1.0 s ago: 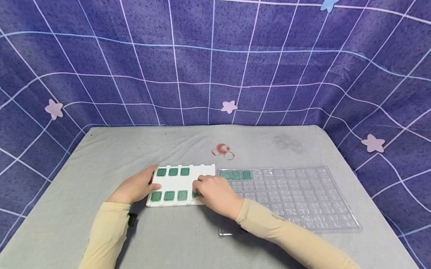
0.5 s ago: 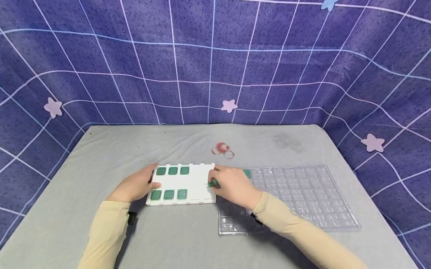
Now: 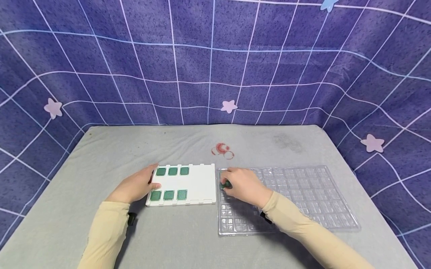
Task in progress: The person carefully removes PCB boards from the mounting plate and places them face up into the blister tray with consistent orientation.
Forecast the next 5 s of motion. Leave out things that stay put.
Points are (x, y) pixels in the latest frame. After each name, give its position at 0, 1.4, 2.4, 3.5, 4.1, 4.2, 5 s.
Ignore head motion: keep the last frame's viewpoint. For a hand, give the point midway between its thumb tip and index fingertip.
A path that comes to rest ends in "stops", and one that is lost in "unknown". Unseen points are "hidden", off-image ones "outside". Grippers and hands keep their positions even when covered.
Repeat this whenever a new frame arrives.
right hand: (220, 187) (218, 187) (217, 188) (182, 173) stops

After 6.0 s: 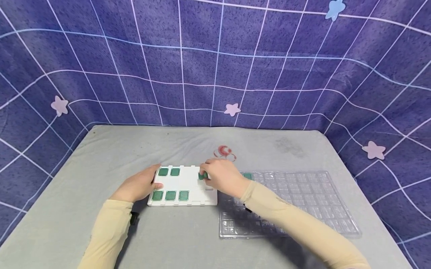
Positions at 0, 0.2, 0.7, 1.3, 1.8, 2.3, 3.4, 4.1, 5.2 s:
small green square PCB: (203, 176) (211, 177) (233, 184) (239, 188) stops
right hand: (200, 178) (208, 180) (228, 186) (235, 190) (233, 191) (233, 189) (233, 189) (232, 188) (193, 190)

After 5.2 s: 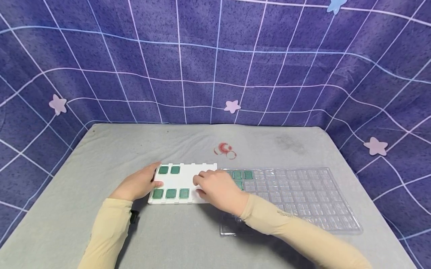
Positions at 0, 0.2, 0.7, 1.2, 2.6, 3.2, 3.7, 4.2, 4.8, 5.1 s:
small green square PCB: (184, 194) (184, 194) (182, 195) (182, 194) (182, 194) (185, 194) (190, 194) (199, 191) (226, 185) (243, 185)
right hand: (194, 188) (185, 191) (181, 195) (181, 194) (181, 195) (185, 195) (190, 194) (198, 192) (221, 188) (237, 187)

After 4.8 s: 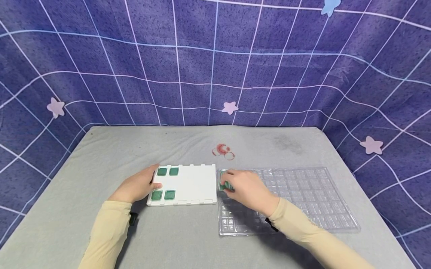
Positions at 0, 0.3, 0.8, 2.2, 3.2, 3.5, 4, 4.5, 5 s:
small green square PCB: (225, 185) (241, 185) (251, 188) stops
right hand: (219, 189) (236, 188) (245, 191) (244, 188) (244, 188) (244, 187) (243, 187) (223, 185) (190, 190)

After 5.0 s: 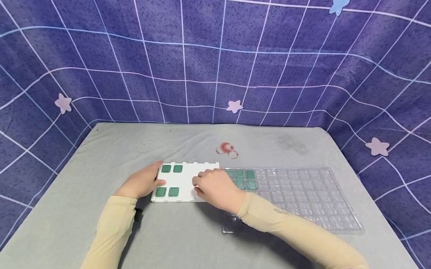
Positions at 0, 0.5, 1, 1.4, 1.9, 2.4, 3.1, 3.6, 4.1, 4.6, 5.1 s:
small green square PCB: (174, 192) (174, 192) (171, 193) (171, 193) (171, 193) (171, 193) (192, 192) (220, 191) (230, 195) stops
right hand: (194, 187) (171, 195) (171, 191) (170, 191) (170, 192) (172, 191) (191, 195) (215, 194) (225, 197) stops

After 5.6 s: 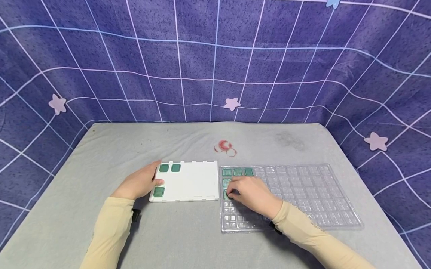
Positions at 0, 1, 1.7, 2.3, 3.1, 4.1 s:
right hand: (223, 196) (224, 196) (224, 195) (213, 192) (162, 196) (155, 192)

